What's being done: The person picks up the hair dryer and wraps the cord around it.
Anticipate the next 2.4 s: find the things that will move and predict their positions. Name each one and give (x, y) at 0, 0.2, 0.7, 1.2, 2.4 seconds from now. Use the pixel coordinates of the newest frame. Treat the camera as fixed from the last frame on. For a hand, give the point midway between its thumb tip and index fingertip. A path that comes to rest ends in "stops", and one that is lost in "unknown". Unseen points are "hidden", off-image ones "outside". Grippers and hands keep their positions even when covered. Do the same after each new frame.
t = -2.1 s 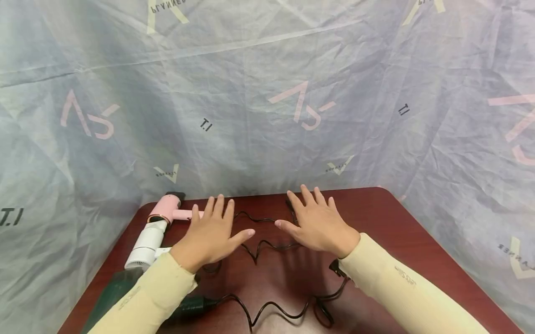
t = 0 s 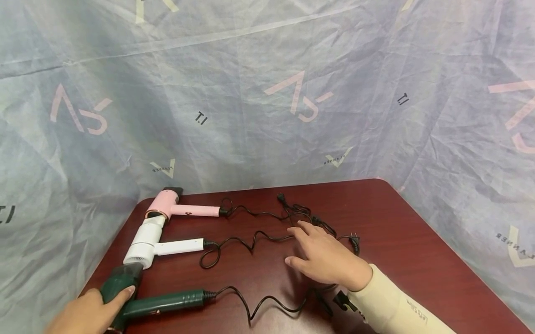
dark green hair dryer: (140, 307) (142, 306) (151, 293) (160, 274) hidden
left hand: (117, 306) (118, 303) (124, 285) (135, 257) unknown

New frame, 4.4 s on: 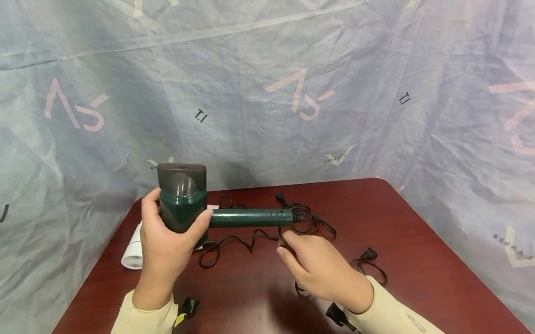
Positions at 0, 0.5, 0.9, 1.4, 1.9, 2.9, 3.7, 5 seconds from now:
dark green hair dryer: (214, 218) (217, 222) (220, 229) (217, 232) (219, 239) (204, 222) (188, 208) (215, 234)
left hand: (191, 200) (194, 199) (197, 203) (197, 205) (201, 209) (176, 202) (158, 193) (190, 208)
right hand: (282, 253) (293, 243) (299, 249) (296, 247) (300, 251) (284, 259) (276, 261) (292, 232)

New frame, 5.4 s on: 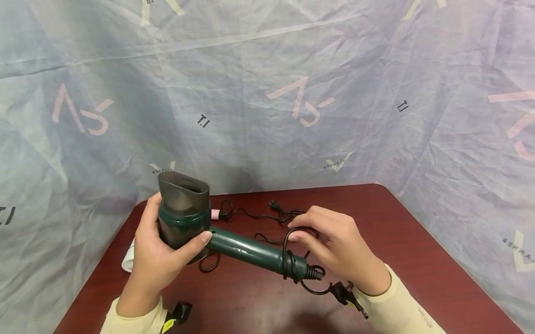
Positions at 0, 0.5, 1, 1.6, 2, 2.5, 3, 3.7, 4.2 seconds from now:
dark green hair dryer: (218, 240) (217, 239) (210, 232) (204, 223) (204, 223) (198, 217) (201, 219) (209, 227) (220, 241)
left hand: (194, 213) (193, 213) (181, 208) (171, 204) (170, 204) (166, 199) (168, 200) (182, 206) (193, 217)
right hand: (290, 236) (282, 243) (278, 249) (269, 265) (268, 275) (276, 279) (284, 279) (290, 257) (295, 253)

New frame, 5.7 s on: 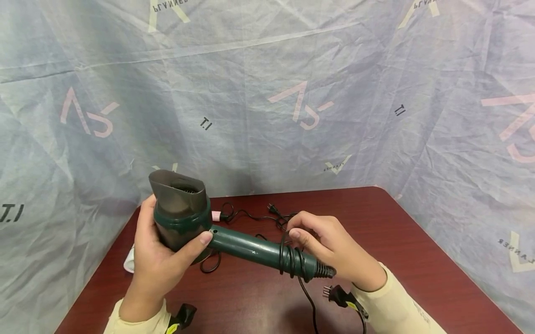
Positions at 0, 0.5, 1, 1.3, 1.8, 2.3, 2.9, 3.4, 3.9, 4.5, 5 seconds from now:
dark green hair dryer: (220, 238) (218, 234) (213, 225) (210, 220) (207, 218) (207, 214) (216, 220) (214, 220) (225, 232) (229, 241) (230, 252)
left hand: (192, 213) (188, 210) (182, 203) (179, 201) (178, 199) (177, 197) (189, 201) (185, 202) (200, 209) (206, 213) (208, 221)
right hand: (291, 237) (287, 242) (279, 249) (274, 257) (268, 270) (268, 274) (273, 266) (275, 258) (285, 252) (288, 245) (288, 247)

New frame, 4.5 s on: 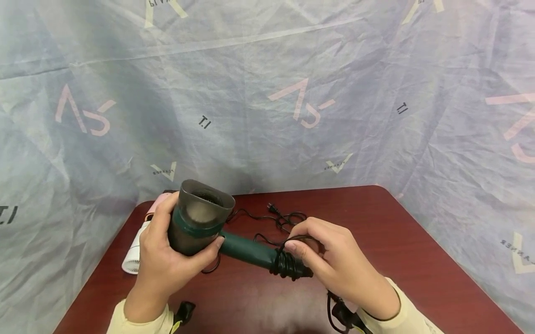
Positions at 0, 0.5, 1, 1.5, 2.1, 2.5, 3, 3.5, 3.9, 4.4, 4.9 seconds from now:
dark green hair dryer: (229, 245) (230, 256) (228, 256) (227, 252) (217, 244) (213, 236) (212, 233) (202, 224) (204, 223) (207, 221) (219, 228)
left hand: (205, 216) (208, 225) (204, 221) (198, 219) (188, 215) (181, 209) (179, 208) (168, 204) (170, 203) (175, 202) (192, 205)
right hand: (289, 249) (290, 251) (286, 253) (283, 253) (279, 266) (278, 264) (272, 261) (270, 274) (275, 282) (278, 283) (281, 261)

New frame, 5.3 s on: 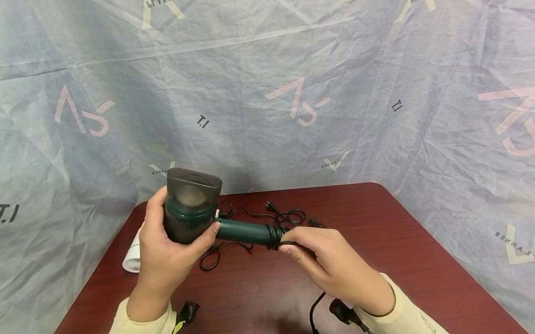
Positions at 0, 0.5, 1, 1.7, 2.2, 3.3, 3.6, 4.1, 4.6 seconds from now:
dark green hair dryer: (223, 228) (227, 237) (232, 247) (231, 252) (230, 248) (217, 230) (216, 226) (214, 221) (215, 220)
left hand: (198, 206) (204, 211) (208, 217) (208, 221) (206, 218) (186, 207) (185, 204) (182, 201) (187, 202)
right hand: (282, 252) (283, 256) (283, 259) (280, 258) (279, 256) (274, 266) (272, 269) (270, 275) (273, 270)

